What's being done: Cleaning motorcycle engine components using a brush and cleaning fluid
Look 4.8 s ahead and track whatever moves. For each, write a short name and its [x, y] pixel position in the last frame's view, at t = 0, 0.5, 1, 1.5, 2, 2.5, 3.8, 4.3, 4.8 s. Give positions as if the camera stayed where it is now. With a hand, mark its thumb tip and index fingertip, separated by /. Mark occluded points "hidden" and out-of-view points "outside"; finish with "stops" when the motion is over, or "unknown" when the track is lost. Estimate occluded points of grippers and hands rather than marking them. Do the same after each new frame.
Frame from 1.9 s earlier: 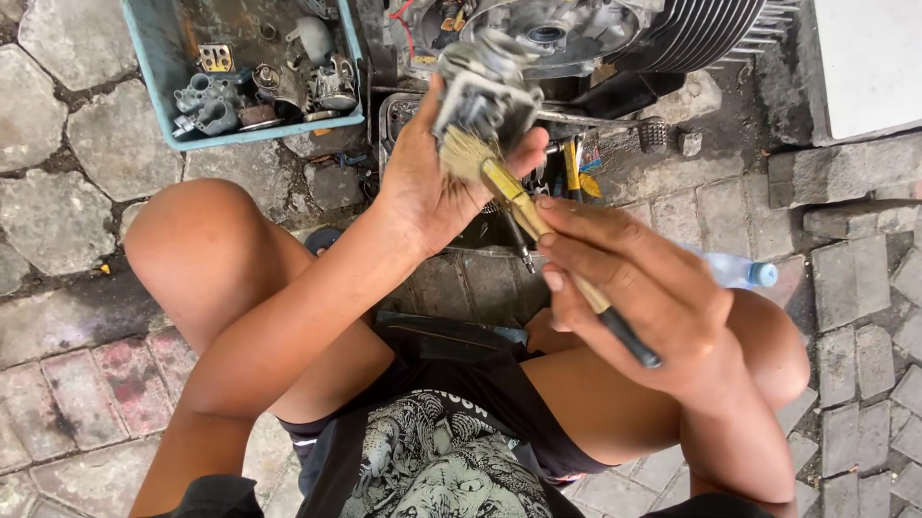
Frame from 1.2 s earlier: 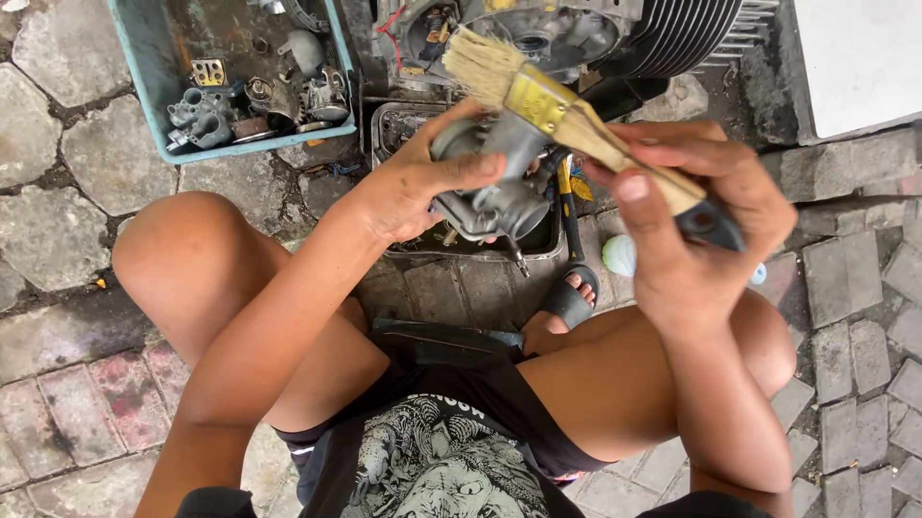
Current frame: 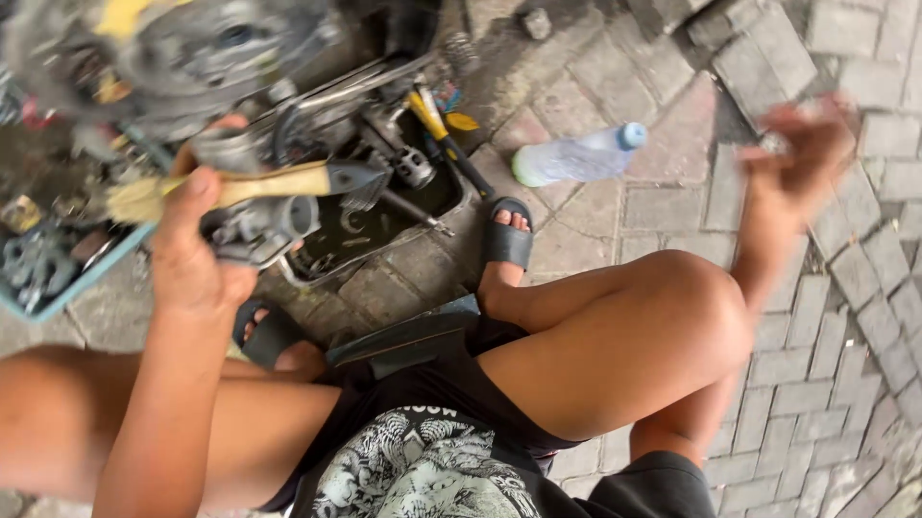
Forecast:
grey metal carburetor body: [252, 216] [276, 191] [267, 200] [244, 207] [241, 228] [235, 226] [206, 216] stops
wooden paintbrush with black handle tip: [248, 189] [271, 166] [259, 184] [236, 186] [228, 195] [233, 189] [165, 169] [172, 164] [180, 165]
clear plastic bottle with blue cap: [579, 158] [570, 162] [650, 90] [673, 67] [645, 66] [466, 189] [377, 197] [335, 198] [326, 177]
left hand: [204, 174]/[227, 129] [246, 155]/[259, 118] [242, 175]/[245, 138] [201, 180]/[215, 133] [183, 189]/[203, 143] [178, 183]/[184, 149] [102, 188]/[163, 145] [113, 177]/[170, 145] [125, 172]/[169, 142]
right hand: [744, 158]/[771, 128] [522, 180]/[585, 168] [567, 130]/[628, 104] [555, 176]/[547, 130] [536, 183]/[523, 115] [466, 240]/[476, 200] [564, 218]/[503, 24] [529, 223]/[493, 7] [540, 194]/outside

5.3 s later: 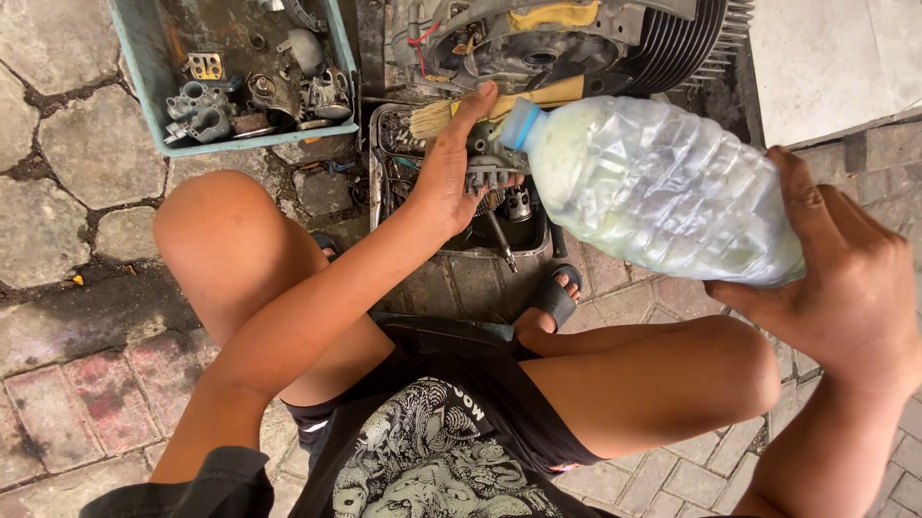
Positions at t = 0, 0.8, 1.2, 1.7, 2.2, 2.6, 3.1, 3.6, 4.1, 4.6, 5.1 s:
grey metal carburetor body: [486, 150] [512, 136] [504, 132] [505, 129] [503, 152] [517, 182] [490, 178] [506, 174] [507, 160] [508, 159] [494, 168]
wooden paintbrush with black handle tip: [504, 105] [521, 99] [509, 96] [511, 96] [519, 120] [533, 147] [591, 194] [626, 223] [615, 195] [614, 197] [615, 212]
clear plastic bottle with blue cap: [660, 187] [800, 215] [695, 226] [653, 244] [678, 245] stops
left hand: [488, 92]/[498, 91] [516, 88]/[513, 101] [509, 85]/[493, 96] [507, 84]/[495, 92] [508, 105]/[499, 105] [521, 145]/[516, 136] [488, 124]/[491, 126] [504, 136]/[506, 163] [499, 122]/[494, 137] [495, 129]/[499, 137] [479, 119]/[507, 133]
right hand: [710, 267]/[785, 150] [702, 227]/[738, 192] [630, 228]/[668, 224] [632, 265]/[647, 262] [757, 303]/[757, 291] [586, 143]/[564, 127] [609, 191]/[598, 184] [621, 211]/[613, 201] [605, 217]/[600, 227] [606, 213]/[597, 221] [620, 208]/[605, 212]

